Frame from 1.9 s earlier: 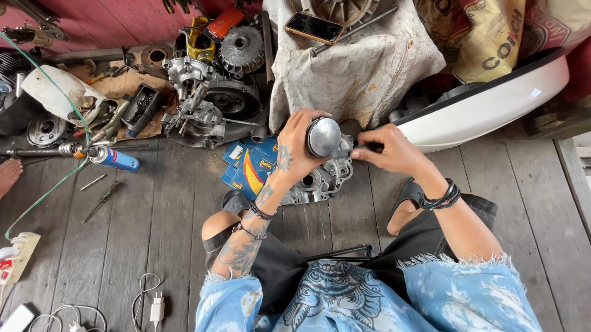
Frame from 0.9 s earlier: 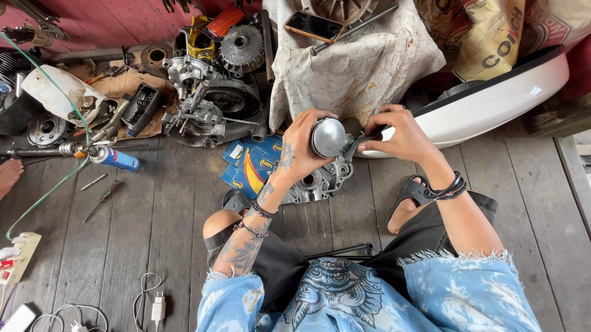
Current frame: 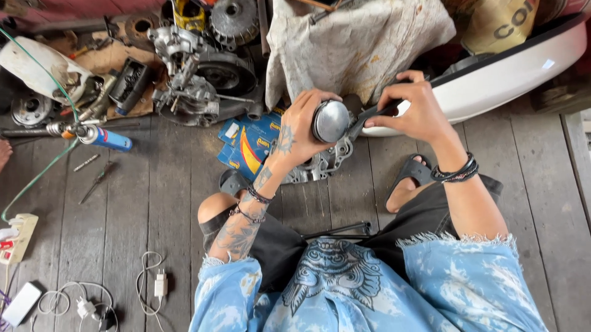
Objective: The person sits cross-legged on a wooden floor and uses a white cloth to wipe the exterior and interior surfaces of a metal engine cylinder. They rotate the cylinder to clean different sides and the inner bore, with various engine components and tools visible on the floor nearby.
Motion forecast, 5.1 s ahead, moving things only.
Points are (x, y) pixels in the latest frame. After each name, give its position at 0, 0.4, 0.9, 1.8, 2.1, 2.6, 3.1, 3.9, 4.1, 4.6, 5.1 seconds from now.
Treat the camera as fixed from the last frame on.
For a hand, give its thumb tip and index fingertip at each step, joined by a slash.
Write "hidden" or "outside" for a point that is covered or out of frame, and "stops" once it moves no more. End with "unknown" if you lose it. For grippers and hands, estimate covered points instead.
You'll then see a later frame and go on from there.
silver metal piston: (330, 122) (331, 123) (333, 122) (338, 127) (336, 128) (337, 129) (340, 132) (332, 122) (329, 118) stops
dark gray sandpaper strip: (375, 113) (372, 124) (374, 119) (375, 119) (376, 118) (376, 120) (376, 110) (368, 116) (368, 124) (361, 136) (371, 122)
left hand: (338, 135)/(338, 102) (342, 133)/(338, 104) (342, 123)/(339, 101) (322, 115)/(342, 107) (333, 111)/(344, 111) (333, 112)/(344, 112) (346, 138)/(348, 107) (346, 136)/(340, 105) (348, 128)/(334, 100) (356, 133)/(334, 100) (345, 126)/(332, 98)
right hand: (365, 127)/(381, 112) (362, 138)/(379, 123) (361, 131)/(382, 119) (359, 131)/(383, 118) (362, 130)/(387, 117) (365, 133)/(382, 118) (369, 113)/(397, 121) (366, 119)/(393, 127) (357, 133)/(375, 133) (352, 141)/(378, 139) (362, 127)/(388, 131)

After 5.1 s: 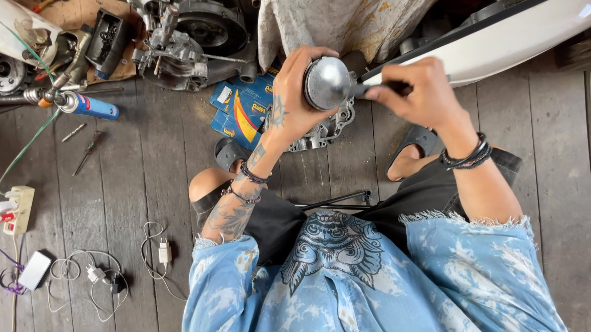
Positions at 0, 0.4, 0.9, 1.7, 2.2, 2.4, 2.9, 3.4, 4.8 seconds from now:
silver metal piston: (326, 83) (326, 84) (327, 84) (331, 89) (336, 90) (338, 92) (336, 94) (337, 95) (328, 84)
dark gray sandpaper strip: (379, 89) (370, 98) (375, 89) (376, 80) (379, 87) (375, 94) (375, 81) (378, 77) (371, 96)
left hand: (348, 94)/(334, 60) (349, 95)/(332, 59) (352, 94)/(334, 59) (341, 96)/(340, 61) (343, 93)/(344, 66) (344, 93)/(344, 67) (340, 93)/(345, 69) (336, 91)/(346, 70) (333, 100)/(335, 60)
right hand: (367, 95)/(397, 99) (361, 104)/(391, 103) (365, 98)/(392, 100) (367, 79)/(396, 91) (363, 91)/(389, 101) (358, 97)/(386, 106) (365, 81)/(392, 96) (368, 75)/(394, 93) (351, 98)/(376, 107)

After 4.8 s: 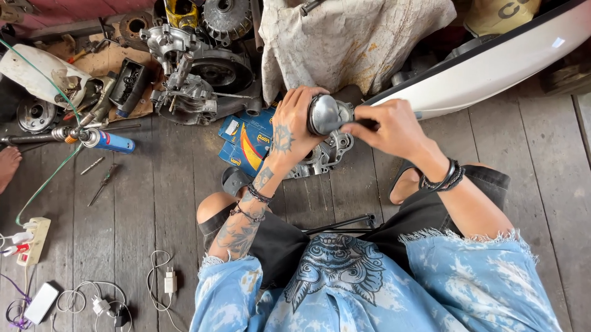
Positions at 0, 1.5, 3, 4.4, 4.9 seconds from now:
dark gray sandpaper strip: (361, 123) (362, 111) (358, 109) (356, 108) (357, 114)
right hand: (343, 125)/(367, 133) (354, 111)/(379, 121) (352, 106)/(369, 122) (350, 108)/(362, 123) (345, 115)/(355, 124)

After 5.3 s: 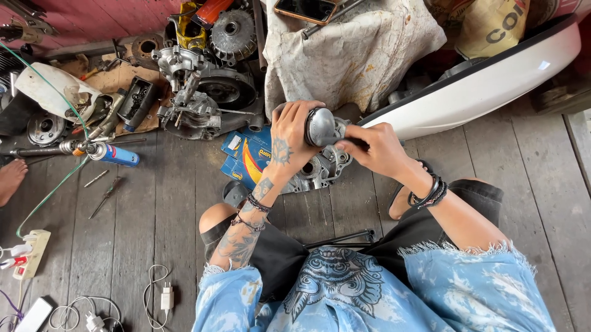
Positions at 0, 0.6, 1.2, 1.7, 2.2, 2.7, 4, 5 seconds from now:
silver metal piston: (319, 127) (305, 128) (324, 127) (324, 114) (320, 129) (325, 121) (317, 121) (313, 119)
dark gray sandpaper strip: (356, 142) (356, 125) (344, 126) (348, 104) (351, 103) (357, 92) (357, 128) (350, 132)
left hand: (330, 137)/(324, 107) (312, 110)/(312, 103) (301, 104)/(308, 115) (288, 93)/(317, 92) (272, 97)/(321, 80) (303, 93)/(344, 89) (312, 115)/(332, 84) (314, 118)/(326, 88)
right hand: (339, 140)/(349, 145) (352, 125)/(362, 133) (326, 144)/(329, 102) (319, 128)/(336, 81) (326, 141)/(330, 98) (337, 122)/(342, 90) (353, 140)/(362, 132) (342, 142)/(356, 133)

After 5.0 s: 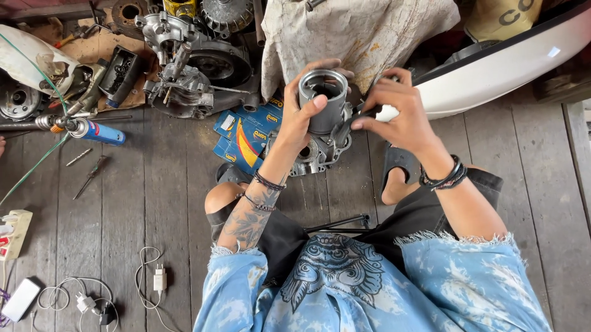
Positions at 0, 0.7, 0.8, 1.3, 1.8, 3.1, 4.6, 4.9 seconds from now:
silver metal piston: (323, 101) (321, 104) (325, 105) (327, 105) (333, 107) (332, 106) (333, 115) (333, 112)
dark gray sandpaper strip: (359, 115) (369, 102) (366, 109) (376, 99) (372, 109) (380, 101) (378, 108) (378, 109)
left hand: (326, 100)/(338, 65) (312, 103)/(336, 68) (317, 106)/(337, 70) (324, 107)/(340, 77) (334, 109)/(344, 79) (338, 115)/(343, 75) (323, 117)/(351, 87) (330, 118)/(349, 82)
right hand: (350, 127)/(366, 117) (361, 110)/(379, 101) (357, 120)/(373, 110) (371, 105)/(390, 101) (365, 120)/(383, 111) (369, 111)/(387, 100) (366, 121)/(381, 111) (366, 120)/(383, 111)

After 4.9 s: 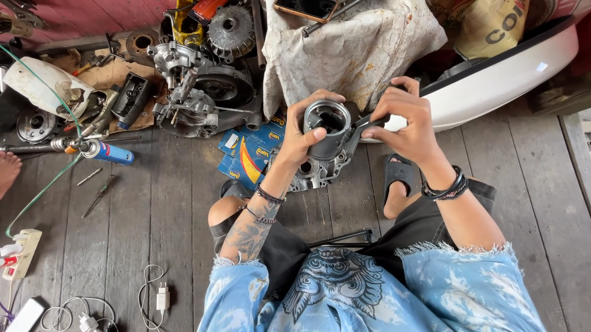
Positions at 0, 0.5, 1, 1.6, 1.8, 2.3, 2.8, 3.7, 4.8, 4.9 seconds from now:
dark gray sandpaper strip: (369, 124) (370, 118) (373, 113) (372, 115) (369, 116) (368, 119) (367, 119) (371, 116) stops
right hand: (358, 135)/(375, 126) (360, 130)/(376, 122) (363, 119)/(380, 112) (361, 123)/(381, 115) (359, 125)/(377, 116) (358, 127)/(377, 120) (357, 126)/(376, 119) (359, 126)/(378, 117) stops

